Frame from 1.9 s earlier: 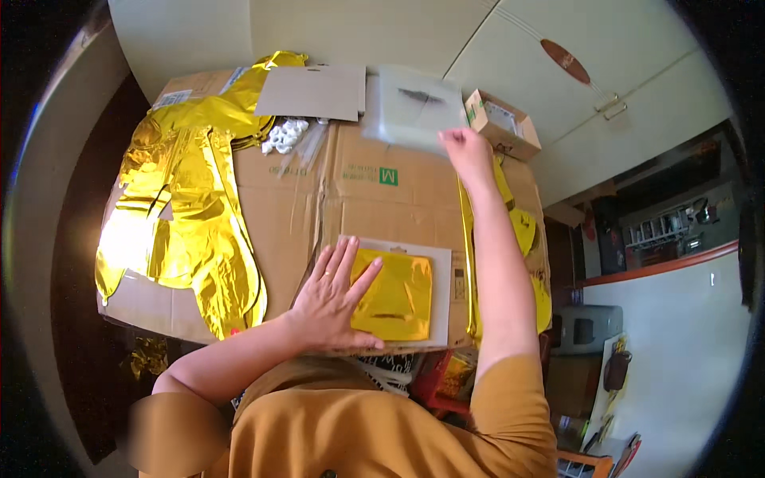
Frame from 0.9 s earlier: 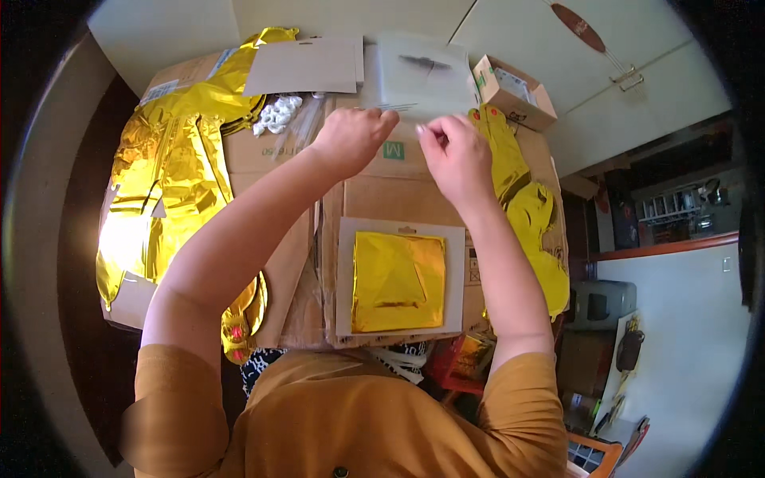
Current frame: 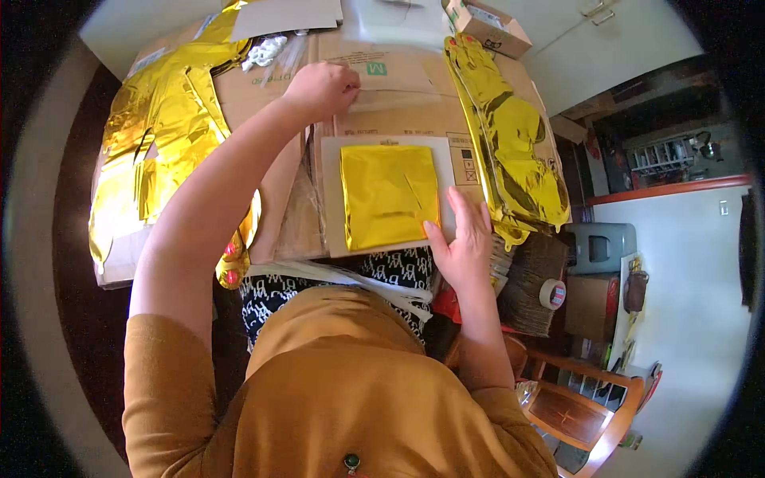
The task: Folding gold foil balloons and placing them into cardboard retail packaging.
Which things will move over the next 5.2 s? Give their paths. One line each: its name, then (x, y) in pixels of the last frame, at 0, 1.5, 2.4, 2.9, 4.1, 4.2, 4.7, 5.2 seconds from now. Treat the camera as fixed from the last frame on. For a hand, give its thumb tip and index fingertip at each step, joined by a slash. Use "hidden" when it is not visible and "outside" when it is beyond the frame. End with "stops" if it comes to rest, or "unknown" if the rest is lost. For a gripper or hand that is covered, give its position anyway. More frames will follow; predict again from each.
folded gold foil balloon: (390, 196) (398, 240) (399, 207) (360, 262) (359, 291) (360, 291) (357, 291) (352, 289)
cardboard backing card with hang slot: (390, 194) (391, 238) (395, 205) (362, 255) (358, 285) (360, 284) (358, 282) (353, 281)
clear plastic bag with warning text: (385, 84) (374, 109) (374, 116) (356, 157) (354, 179) (354, 181) (360, 173) (360, 186)
left hand: (355, 90)/(351, 88) (353, 159)/(364, 147) (339, 184)/(365, 161) (307, 240)/(324, 220) (290, 228)/(288, 198) (294, 240)/(298, 212) (296, 244)/(304, 219) (294, 240)/(293, 208)
right hand: (429, 222)/(455, 187) (452, 246)/(446, 247) (425, 246)/(419, 240) (427, 306)/(401, 289) (434, 243)/(416, 245) (437, 250)/(417, 254) (469, 208)/(433, 204) (424, 239)/(408, 235)

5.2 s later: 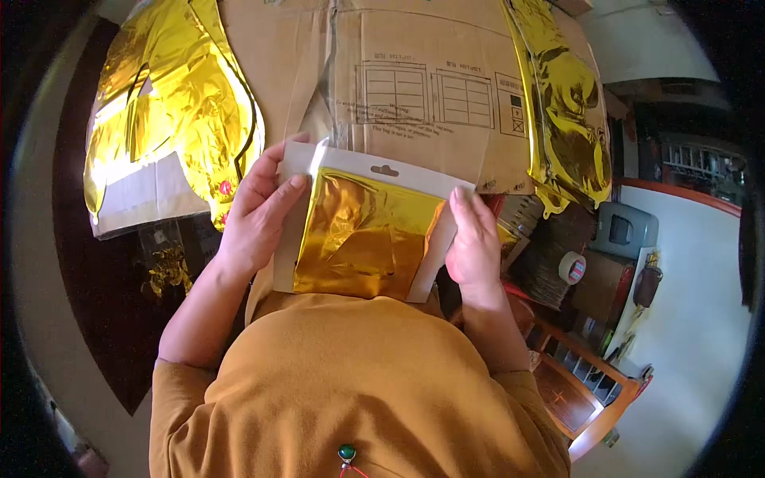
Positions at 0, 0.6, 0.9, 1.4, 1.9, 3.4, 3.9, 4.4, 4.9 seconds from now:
folded gold foil balloon: (367, 235) (371, 235) (375, 207) (375, 210) (374, 215) (377, 221) (409, 162) (407, 153) (419, 126)
cardboard backing card with hang slot: (369, 226) (373, 225) (375, 198) (371, 203) (370, 208) (370, 215) (400, 157) (397, 148) (411, 122)
clear plastic bag with warning text: (388, 117) (375, 177) (378, 148) (375, 154) (374, 158) (372, 206) (402, 152) (398, 147) (411, 120)
left hand: (303, 176)/(306, 138) (289, 261)/(299, 222) (311, 225)/(320, 203) (315, 243)/(312, 213) (318, 243)/(312, 211) (305, 277)/(284, 212) (337, 234)/(298, 166) (342, 231)/(310, 159) (374, 215)/(362, 149)
right hand: (458, 189)/(440, 182) (433, 259)/(422, 254) (425, 220)/(423, 207) (442, 220)/(441, 212) (405, 225)/(464, 158) (422, 283)/(424, 230) (447, 240)/(486, 185) (452, 219)/(481, 181) (468, 183)/(499, 147)

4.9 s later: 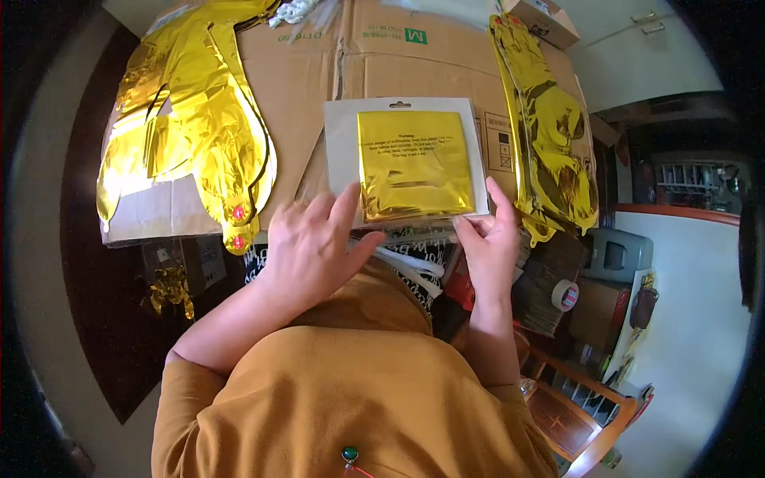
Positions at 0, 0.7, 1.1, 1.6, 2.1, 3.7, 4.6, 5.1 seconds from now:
folded gold foil balloon: (414, 164) (401, 161) (406, 140) (400, 144) (398, 143) (395, 163) (396, 174) (398, 169)
cardboard backing card with hang slot: (406, 160) (394, 158) (400, 137) (396, 141) (394, 140) (387, 161) (389, 170) (389, 164)
clear plastic bag with warning text: (406, 158) (394, 156) (400, 137) (396, 141) (394, 140) (387, 161) (389, 170) (389, 164)
left hand: (371, 245)/(362, 186) (383, 223)/(414, 185) (396, 196)/(432, 171) (426, 218)/(465, 209) (424, 213)/(465, 209) (286, 303)/(281, 279) (326, 228)/(318, 225) (320, 209)/(302, 181)
right hand: (458, 217)/(487, 182) (440, 246)/(466, 190) (468, 217)/(476, 201) (469, 224)/(480, 213) (476, 226)/(485, 219) (446, 235)/(448, 201) (449, 221)/(459, 223) (427, 231)/(446, 192)

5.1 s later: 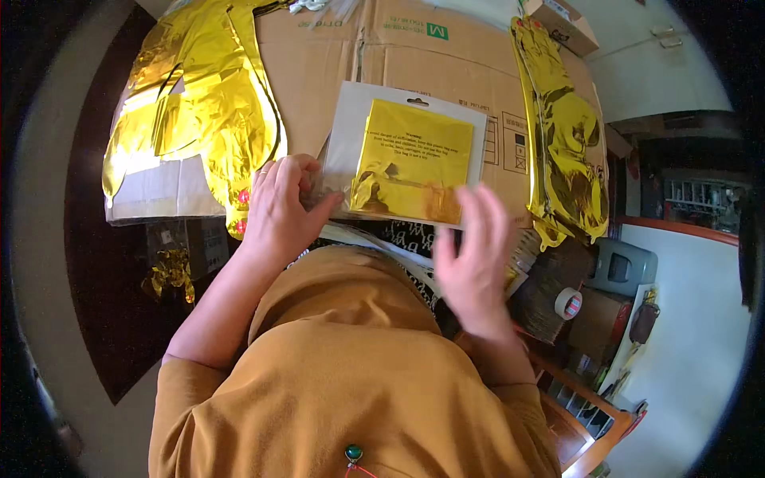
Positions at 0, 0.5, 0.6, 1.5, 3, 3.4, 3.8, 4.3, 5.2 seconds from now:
thin translucent straw: hidden hidden hidden hidden hidden (340, 35) (352, 28) (398, 83) (485, 225)
left hand: (331, 197)/(314, 166) (207, 291)/(217, 271) (229, 292)/(225, 280) (353, 222)/(376, 184) (267, 286)/(269, 281) (371, 202)/(373, 185) (399, 188)/(400, 164) (420, 211)/(442, 165) (419, 227)/(449, 183)
right hand: (438, 227)/(461, 188) (389, 243)/(391, 194) (388, 246)/(386, 195) (404, 244)/(381, 199) (314, 22)/(335, 9) (342, 45)/(364, 44) (352, 42)/(371, 35) (503, 198)/(494, 190) (470, 231)/(483, 217)

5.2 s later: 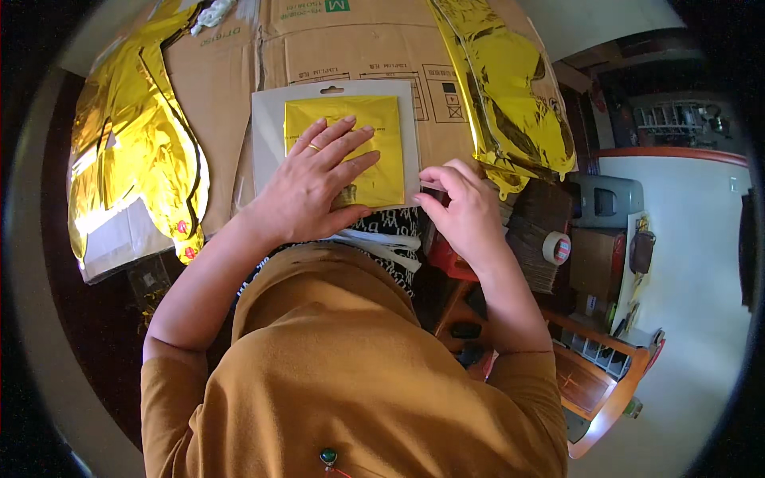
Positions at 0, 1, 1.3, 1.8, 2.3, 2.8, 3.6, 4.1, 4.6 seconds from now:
thin translucent straw: (430, 186) (411, 212) (411, 225) (421, 231) (437, 187) (429, 200) (434, 187) (418, 195) (404, 258)
left hand: (360, 207)/(378, 153) (358, 199)/(377, 144) (387, 212)/(403, 179) (388, 201)/(392, 190) (385, 205)/(396, 195) (385, 213)/(398, 196) (386, 218)/(400, 201) (385, 205)/(400, 167) (361, 204)/(386, 171)
right hand: (417, 197)/(426, 178) (417, 210)/(424, 201) (416, 216)/(423, 206) (421, 222)/(429, 207) (458, 203)/(447, 186) (453, 213)/(444, 198) (448, 218)/(443, 196) (407, 208)/(415, 187) (410, 222)/(402, 215)

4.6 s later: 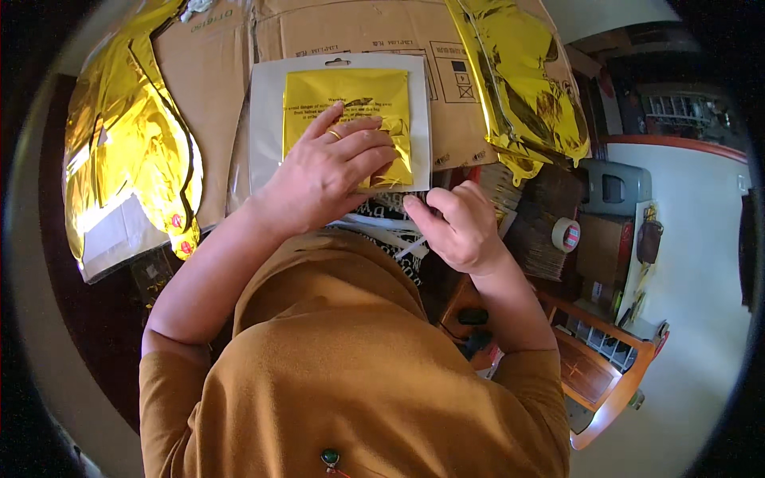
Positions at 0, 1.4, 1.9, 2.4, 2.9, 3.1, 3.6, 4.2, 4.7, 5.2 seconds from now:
folded gold foil balloon: (347, 128) (355, 127) (360, 116) (354, 108) (350, 105) (352, 106) (351, 106) (347, 103) stops
cardboard backing card with hang slot: (341, 124) (345, 125) (349, 114) (342, 107) (342, 104) (345, 105) (344, 105) (340, 102) (333, 105) (333, 105)
clear plastic bag with warning text: (341, 124) (345, 125) (349, 114) (343, 112) (342, 109) (345, 110) (344, 109) (340, 106) (334, 109) (334, 109)
thin translucent straw: (412, 247) (415, 233) (347, 229) (366, 210) (428, 176) (420, 176) (407, 161) hidden hidden hidden
thin adhesive liner strip: hidden hidden hidden hidden hidden hidden hidden (336, 214) (336, 214) (258, 336)
left hand: (366, 190)/(392, 154) (354, 126)/(374, 109) (360, 113)/(373, 97) (347, 122)/(352, 109) (377, 162)/(379, 149) (377, 161)/(380, 149) (378, 159)/(381, 145) (375, 153)/(378, 141) (265, 202)/(278, 166) (218, 313)/(224, 310)
right hand: (418, 209)/(410, 202) (396, 210)/(398, 182) (356, 207)/(363, 203) (393, 210)/(382, 196) (455, 189)/(452, 175) (445, 193)/(448, 180) (416, 182)/(431, 155) (433, 152)/(434, 132) (419, 202)/(409, 154) (421, 194)/(411, 152)

